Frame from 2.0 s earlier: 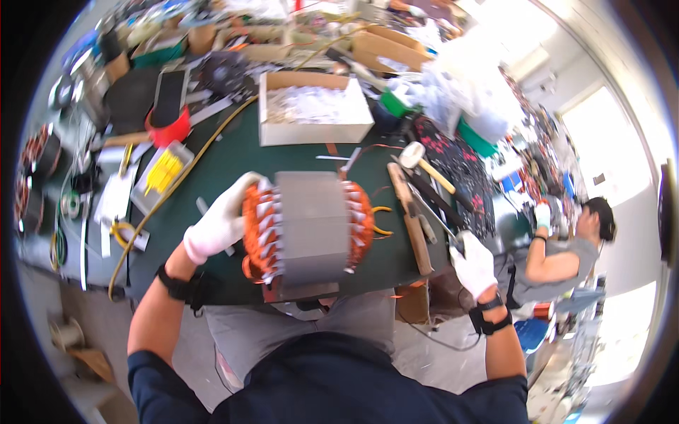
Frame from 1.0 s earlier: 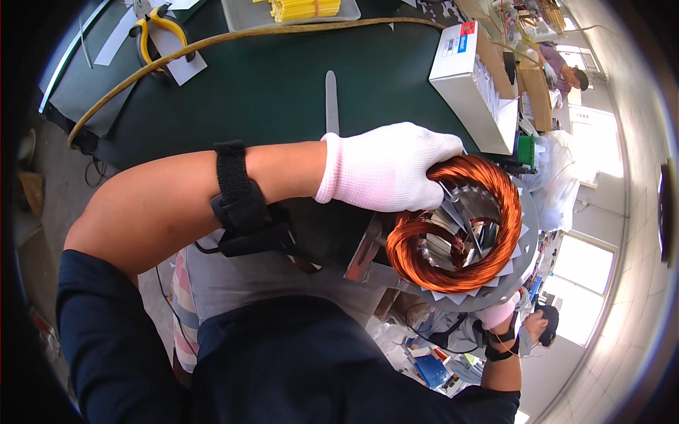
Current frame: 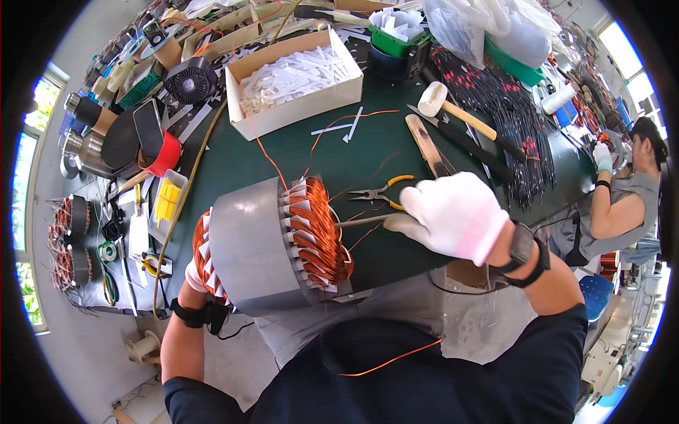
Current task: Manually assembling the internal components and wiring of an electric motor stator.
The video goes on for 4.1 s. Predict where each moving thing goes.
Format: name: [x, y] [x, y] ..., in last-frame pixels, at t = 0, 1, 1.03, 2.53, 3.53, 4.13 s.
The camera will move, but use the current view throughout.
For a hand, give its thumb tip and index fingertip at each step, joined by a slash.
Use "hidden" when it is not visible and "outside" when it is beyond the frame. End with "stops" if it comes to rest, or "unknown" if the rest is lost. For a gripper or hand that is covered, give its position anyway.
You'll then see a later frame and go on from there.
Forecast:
motor stator with copper windings: [271, 244] [289, 236] [288, 237] [275, 243] stops
black-handled metal rod tool: [395, 216] hidden hidden hidden [412, 216] [412, 216]
left hand: [235, 249]/[237, 223] [265, 230]/[268, 193] [265, 231]/[268, 194] [245, 235]/[254, 207] [195, 219]/[196, 212] [165, 212]/[161, 217]
right hand: [388, 224]/[413, 207] [419, 227]/[408, 201] [419, 227]/[408, 200] [375, 220]/[391, 210] [401, 262]/[402, 252] [449, 193]/[450, 193]

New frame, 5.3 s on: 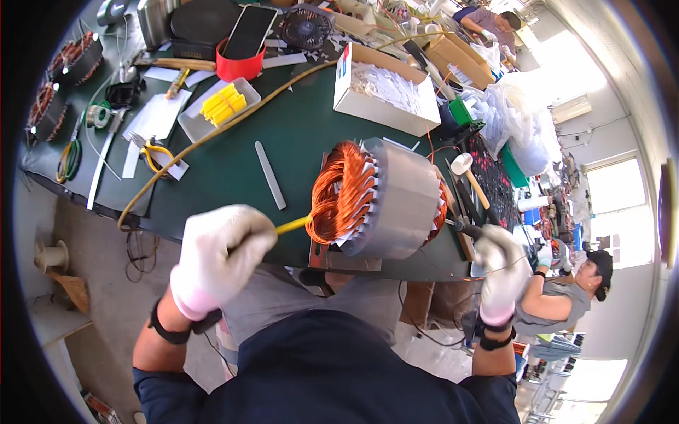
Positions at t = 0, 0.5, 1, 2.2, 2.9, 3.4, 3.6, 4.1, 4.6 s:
motor stator with copper windings: [380, 199] [380, 199] [380, 199] [380, 199] [380, 199] [380, 201] [387, 206] [385, 207] [346, 194]
black-handled metal rod tool: [465, 227] hidden hidden [438, 215] [461, 196] hidden hidden hidden [467, 203]
yellow slot wedge strip: [294, 225] hidden hidden hidden [346, 179] [346, 179] [346, 179] hidden hidden
flat gray blade tool: [269, 175] [269, 175] [269, 175] hidden [273, 193] [333, 177] [330, 175] [346, 188] [264, 168]
wooden stick with dark marks: [460, 225] [460, 225] [460, 225] [460, 225] [460, 225] hidden hidden hidden [446, 198]
left hand: [269, 239]/[268, 236] [321, 195]/[314, 188] [325, 206]/[322, 189] [313, 186]/[307, 172] [258, 188]/[267, 181] [309, 186]/[307, 175] [308, 184]/[305, 174] [313, 198]/[309, 186] [314, 272]/[306, 251]
right hand: [491, 261]/[495, 243] [461, 228]/[458, 220] [445, 242]/[451, 225] [440, 222]/[455, 227] [469, 207]/[469, 193] [457, 163]/[449, 152] [464, 168]/[451, 158] [456, 165]/[446, 155] [447, 232]/[459, 219]

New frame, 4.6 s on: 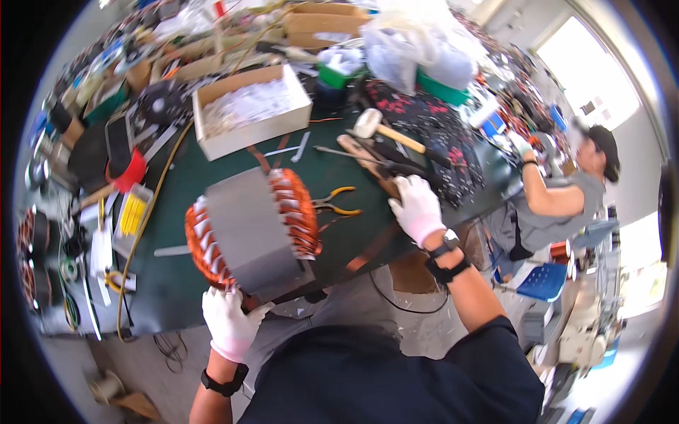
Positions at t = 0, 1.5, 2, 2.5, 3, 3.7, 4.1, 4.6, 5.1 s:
motor stator with copper windings: [253, 231] [275, 205] [275, 205] [275, 205] [264, 215] [230, 200] stops
wooden stick with dark marks: [373, 167] [189, 258] [213, 270] [211, 259] [338, 236] [307, 227] [315, 230] [330, 227] [372, 182]
white-headed mallet: [399, 138] [426, 213] [305, 268] [329, 304] [407, 250] [355, 231] [352, 213] [362, 187] [381, 144]
rusty metal stator stand: [278, 288] [307, 240] [307, 240] [307, 240] [267, 255] [244, 256] [244, 256] [244, 256] [255, 259]
left hand: [268, 309]/[247, 297] [177, 309]/[166, 287] [204, 301]/[186, 293] [196, 297]/[175, 294] [321, 287]/[306, 255] [368, 255]/[370, 246] [367, 249]/[362, 250] [375, 262]/[377, 254] [252, 278]/[243, 251]
right hand: [392, 201]/[399, 182] [374, 233]/[372, 232] [316, 309]/[328, 301] [335, 315]/[341, 306] [364, 311]/[361, 285] [386, 272]/[386, 247] [403, 230]/[411, 221] [398, 219]/[406, 212] [322, 250]/[314, 236]

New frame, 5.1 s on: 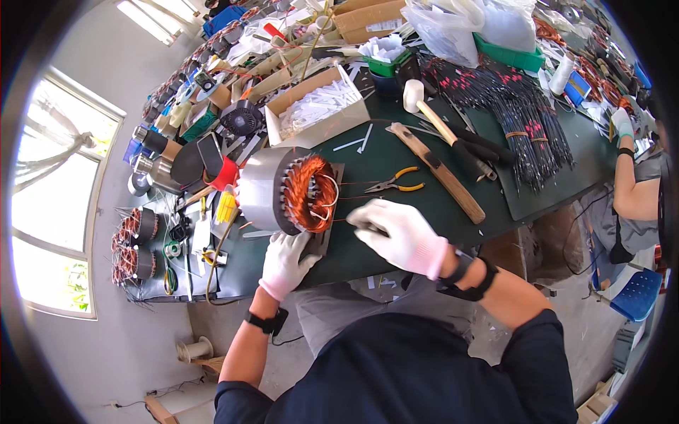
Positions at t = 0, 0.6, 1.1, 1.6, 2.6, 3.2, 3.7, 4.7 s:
motor stator with copper windings: [286, 191] [295, 214] [285, 226] [315, 212] stops
rusty metal stator stand: [314, 240] [320, 273] stops
left hand: [320, 258]/[312, 234] [263, 278]/[262, 264] [247, 249]/[250, 240] [290, 217]/[296, 209] [282, 216]/[274, 196] [292, 257]/[280, 248] [293, 262]/[281, 242] [290, 218]/[296, 210]
right hand: [363, 233]/[356, 219] [347, 244]/[340, 231] [335, 222]/[336, 216] [338, 192]/[332, 195] [364, 156]/[347, 164] [367, 156]/[347, 161] [356, 152]/[344, 168] [346, 160]/[348, 176]

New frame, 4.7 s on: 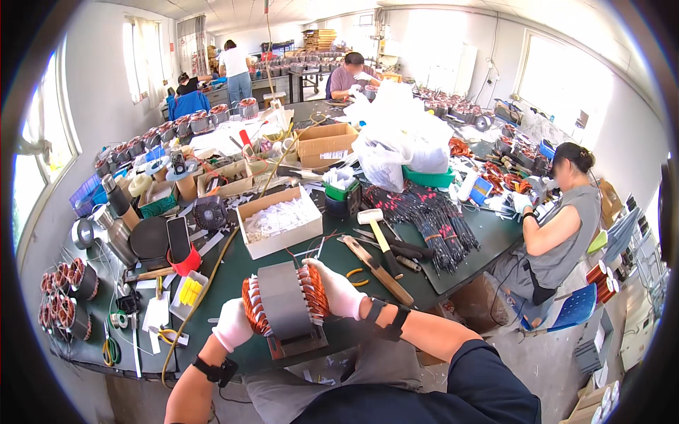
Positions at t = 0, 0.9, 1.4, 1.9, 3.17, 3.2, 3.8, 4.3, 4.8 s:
motor stator with copper windings: [284, 300] [304, 302] [294, 307] [295, 309] [301, 305] [304, 304] [299, 316] [304, 313] [321, 311]
left hand: [261, 307]/[266, 302] [272, 312]/[257, 288] [280, 326]/[285, 311] [278, 327]/[286, 314] [260, 331]/[256, 327] [254, 333]/[251, 329] [252, 222]/[254, 221] [252, 224]/[250, 218] [275, 326]/[273, 320]
right hand: [311, 263]/[311, 276] [324, 284]/[323, 277] [317, 308]/[310, 304] [320, 312]/[312, 308] [318, 301]/[311, 299] [318, 302]/[311, 300] [320, 315]/[312, 310] [317, 301]/[313, 305] [351, 298]/[350, 288]

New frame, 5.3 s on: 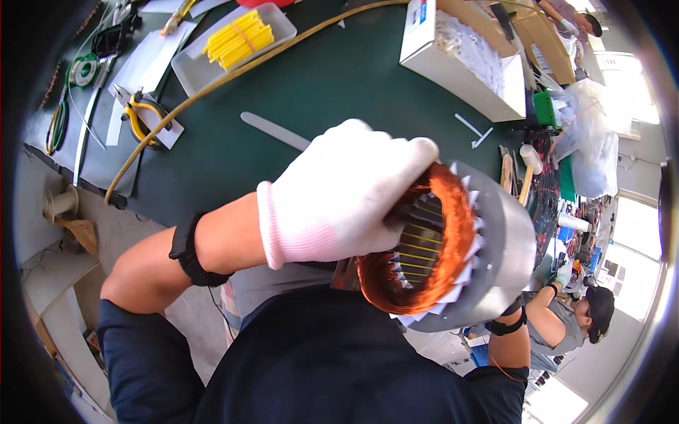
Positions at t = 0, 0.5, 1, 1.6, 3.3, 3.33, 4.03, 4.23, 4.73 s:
motor stator with copper windings: [448, 246] [457, 264] [460, 261] [384, 213] [443, 238] [442, 238] [442, 239] [445, 243] [443, 245]
black-handled metal rod tool: hidden hidden hidden [525, 208] [490, 235] [489, 235] [480, 249] [495, 246] [496, 246]
left hand: [391, 209]/[425, 159] [388, 226]/[415, 180] [388, 225]/[419, 172] [347, 185]/[376, 159] [402, 211]/[420, 176] [402, 212]/[420, 177] [397, 203]/[418, 169] [399, 199]/[421, 162] [400, 205]/[424, 166]
right hand: [474, 230]/[469, 235] [460, 235]/[454, 240] [432, 218]/[422, 224] [504, 232]/[521, 220] [503, 293]/[508, 273] [504, 293]/[509, 273] [481, 282]/[486, 259] [493, 288]/[498, 272] [505, 298]/[508, 276]

